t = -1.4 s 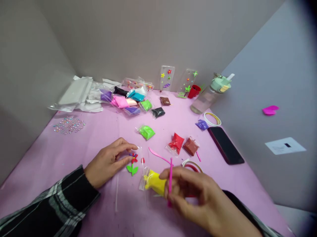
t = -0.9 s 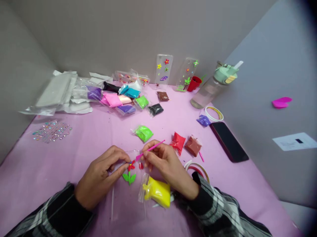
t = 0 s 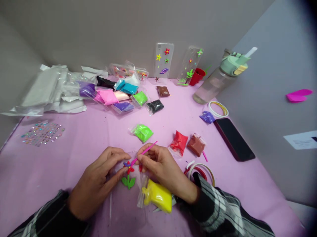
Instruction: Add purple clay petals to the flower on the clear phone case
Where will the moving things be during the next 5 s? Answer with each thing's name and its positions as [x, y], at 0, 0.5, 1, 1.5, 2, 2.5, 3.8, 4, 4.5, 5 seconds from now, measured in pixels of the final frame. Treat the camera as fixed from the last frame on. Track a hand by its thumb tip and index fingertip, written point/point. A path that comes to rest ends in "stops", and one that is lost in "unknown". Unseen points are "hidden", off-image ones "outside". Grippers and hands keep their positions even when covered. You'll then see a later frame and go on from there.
purple clay lump: [126, 164] [125, 167] [122, 168] [122, 168] [119, 169] [121, 166] [121, 161] stops
left hand: [128, 168]/[132, 160] [127, 169]/[131, 167] [126, 168]/[133, 167] [125, 170]/[133, 165] [124, 168]/[131, 168] [127, 168]/[132, 165] [128, 161]/[132, 163] [128, 161]/[131, 164] [128, 162]/[132, 164] [129, 165]/[132, 163]

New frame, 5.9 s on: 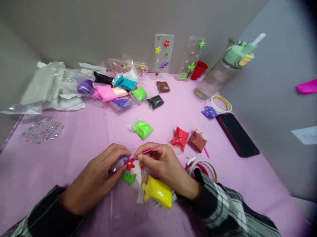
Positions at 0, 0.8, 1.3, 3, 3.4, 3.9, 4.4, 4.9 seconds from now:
purple clay lump: [114, 169] [115, 170] [120, 159] hidden [101, 163] stops
right hand: [137, 158]/[134, 158] [137, 154]/[137, 155] [139, 151]/[140, 154] [137, 153]/[139, 157] [135, 154]/[136, 156] stops

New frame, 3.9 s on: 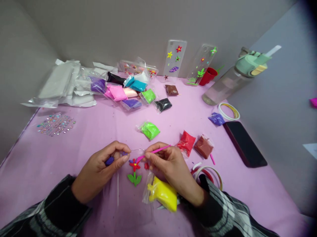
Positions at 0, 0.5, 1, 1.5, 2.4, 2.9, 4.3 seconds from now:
pink clay sculpting tool: [153, 152] [153, 153] [153, 152] [171, 143] outside stops
purple clay lump: [109, 161] [110, 161] [110, 161] [101, 161] outside [132, 219] hidden
left hand: [129, 155]/[128, 155] [129, 155]/[129, 155] [130, 155]/[129, 155] [121, 152]/[121, 153] outside [132, 212]/[145, 199] [106, 189]/[110, 183]
right hand: [143, 154]/[145, 158] [142, 155]/[144, 158] [143, 154]/[145, 157] [163, 141]/[158, 156] outside/[118, 216] [136, 226]/[139, 213] [155, 203]/[154, 188]

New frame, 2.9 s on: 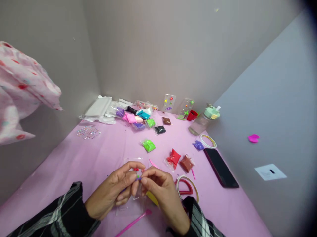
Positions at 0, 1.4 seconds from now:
left hand: [139, 171]/[144, 173] [127, 162]/[125, 165]
right hand: [140, 178]/[140, 181] [149, 172]/[149, 172]

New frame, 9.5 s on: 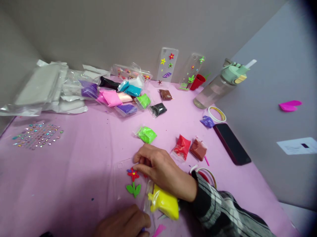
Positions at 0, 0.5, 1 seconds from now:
right hand: [133, 167]/[136, 166] [137, 158]/[137, 164] [152, 164]/[145, 169]

